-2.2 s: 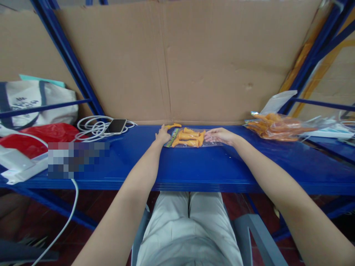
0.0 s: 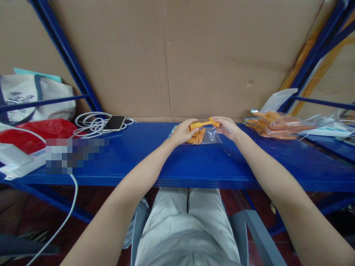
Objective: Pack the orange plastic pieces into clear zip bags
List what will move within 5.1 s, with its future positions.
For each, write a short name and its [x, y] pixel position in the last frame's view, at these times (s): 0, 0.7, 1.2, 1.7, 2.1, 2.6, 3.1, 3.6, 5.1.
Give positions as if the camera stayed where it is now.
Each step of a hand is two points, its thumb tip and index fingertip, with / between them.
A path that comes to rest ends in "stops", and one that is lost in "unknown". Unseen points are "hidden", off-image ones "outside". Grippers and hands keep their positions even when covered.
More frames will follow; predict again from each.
orange plastic finger-shaped piece: [204, 124] [224, 128] [213, 130] [209, 132] hidden hidden hidden hidden hidden
clear zip bag with colorful header and orange pieces: [195, 136] [193, 136] [193, 136] [193, 135] [192, 135] [193, 135] [193, 135] [193, 135] [200, 145]
left hand: [197, 128]/[198, 121] [183, 125]/[179, 118] [178, 126]/[172, 124] [178, 126]/[174, 133] [179, 124]/[176, 135] [181, 126]/[177, 135] [182, 126]/[178, 135] [182, 126]/[178, 132] [185, 129]/[185, 129]
right hand: [210, 119]/[210, 119] [229, 119]/[232, 118] [217, 128]/[218, 128] [212, 132]/[213, 132] [205, 133]/[206, 131] [202, 138]/[206, 135] [205, 139]/[207, 138] [203, 138]/[206, 137] [210, 132]/[212, 133]

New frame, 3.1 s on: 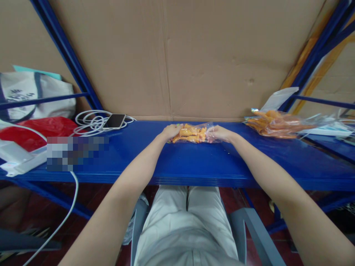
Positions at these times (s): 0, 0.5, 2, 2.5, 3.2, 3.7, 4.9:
clear zip bag with colorful header and orange pieces: [192, 134] [192, 133] [200, 143] [200, 145] [200, 147] [203, 146] [206, 147]
left hand: [182, 124]/[178, 134] [182, 125]/[178, 130] [185, 128]/[185, 127] [184, 130]/[183, 130] [183, 132]/[184, 129] [183, 133]/[187, 131] [194, 130]/[194, 135]
right hand: [205, 138]/[207, 137] [203, 137]/[206, 136] [209, 131]/[212, 131] [207, 129]/[209, 128] [210, 132]/[210, 130] [215, 133]/[212, 133] [207, 131]/[207, 132]

